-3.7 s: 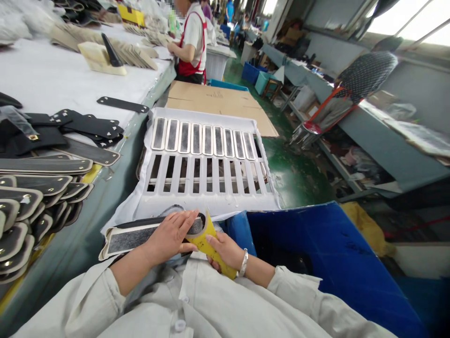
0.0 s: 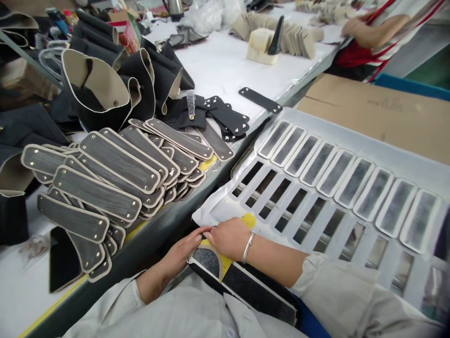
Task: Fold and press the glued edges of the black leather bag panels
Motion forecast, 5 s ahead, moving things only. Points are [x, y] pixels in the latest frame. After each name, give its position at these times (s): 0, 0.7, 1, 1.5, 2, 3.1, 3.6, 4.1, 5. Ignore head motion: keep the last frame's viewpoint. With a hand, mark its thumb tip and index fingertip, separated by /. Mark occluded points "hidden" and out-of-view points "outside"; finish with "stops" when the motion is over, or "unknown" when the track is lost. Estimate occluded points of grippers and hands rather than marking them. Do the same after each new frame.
yellow plastic scraper: [224, 252] outside outside [167, 328] hidden [173, 337] [180, 221] [169, 238] hidden
black leather bag body: [243, 286] [220, 281] [222, 289] [227, 296] [229, 279] [235, 293] [210, 272] [212, 276] [206, 279]
left hand: [201, 236]/[210, 227] [191, 238]/[209, 236] [186, 251]/[202, 235] [185, 255]/[202, 236] [185, 224]/[204, 228] [176, 236]/[202, 238] [188, 239]/[198, 231] [191, 245]/[196, 243] [186, 245]/[199, 235]
right hand: [206, 236]/[212, 237] [233, 308]/[246, 302] outside/[219, 336] [186, 279]/[164, 300] unknown

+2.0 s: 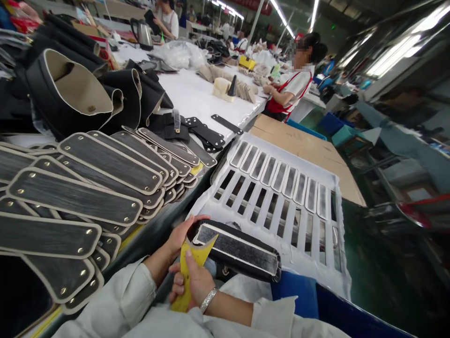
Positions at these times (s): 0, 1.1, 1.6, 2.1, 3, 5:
yellow plastic scraper: hidden [218, 286] [214, 195] [198, 216] hidden hidden
black leather bag body: [236, 252] [241, 257] [219, 253] [222, 256] [219, 258] [218, 256]
left hand: [194, 215]/[209, 217] [189, 225]/[208, 226] [198, 227]/[202, 222] [202, 232]/[204, 231] [198, 232]/[204, 224] outside

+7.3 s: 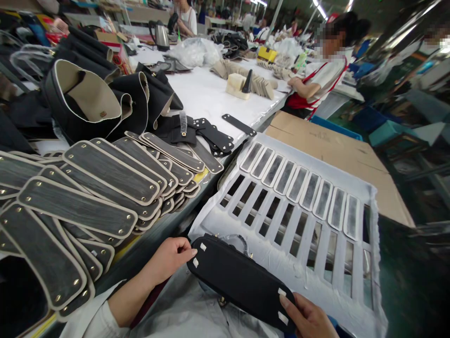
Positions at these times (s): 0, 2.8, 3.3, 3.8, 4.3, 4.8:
black leather bag body: [229, 293] [229, 293] [245, 263] [245, 269] [244, 265] [249, 261]
right hand: [279, 296]/[281, 313] [295, 315]/[303, 333] [295, 314]/[297, 327] [291, 316]/[300, 334] [294, 318]/[300, 335] [300, 308]/[302, 284]

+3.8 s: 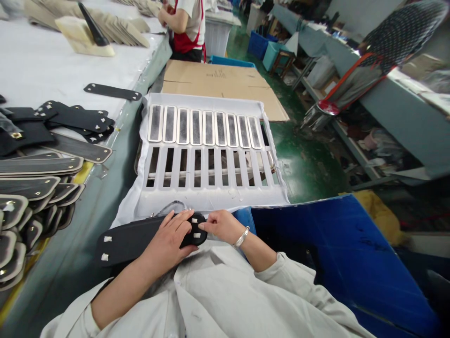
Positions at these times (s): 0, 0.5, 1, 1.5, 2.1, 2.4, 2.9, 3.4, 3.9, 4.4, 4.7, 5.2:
black leather bag body: [155, 222] [152, 220] [155, 214] [142, 214] [133, 221] [130, 227] [131, 230] [129, 227] [133, 221] [138, 228] [131, 242] [137, 259]
black studded leather base panel: [149, 240] [150, 238] [156, 235] [147, 233] [138, 235] [137, 236] [138, 237] [138, 236] [140, 231] [141, 233] [141, 236] [146, 237]
left hand: [193, 243]/[191, 236] [191, 240]/[197, 223] [158, 250]/[154, 227] [90, 242]/[90, 257] [87, 244]/[80, 259] [88, 244]/[81, 251] [83, 246]/[101, 231] [93, 240]/[104, 228] [97, 235]/[108, 226] [96, 237]/[110, 224] [94, 239]/[108, 225] [99, 242]/[105, 223]
right hand: [200, 226]/[211, 231] [202, 225]/[210, 232] [202, 216]/[202, 200] [126, 256]/[126, 220] [117, 258]/[111, 225] [118, 256]/[112, 224] [115, 256]/[113, 225] [118, 255]/[104, 235] [127, 259]/[125, 218] [112, 257]/[109, 227] [129, 255]/[127, 222] [167, 250]/[164, 217]

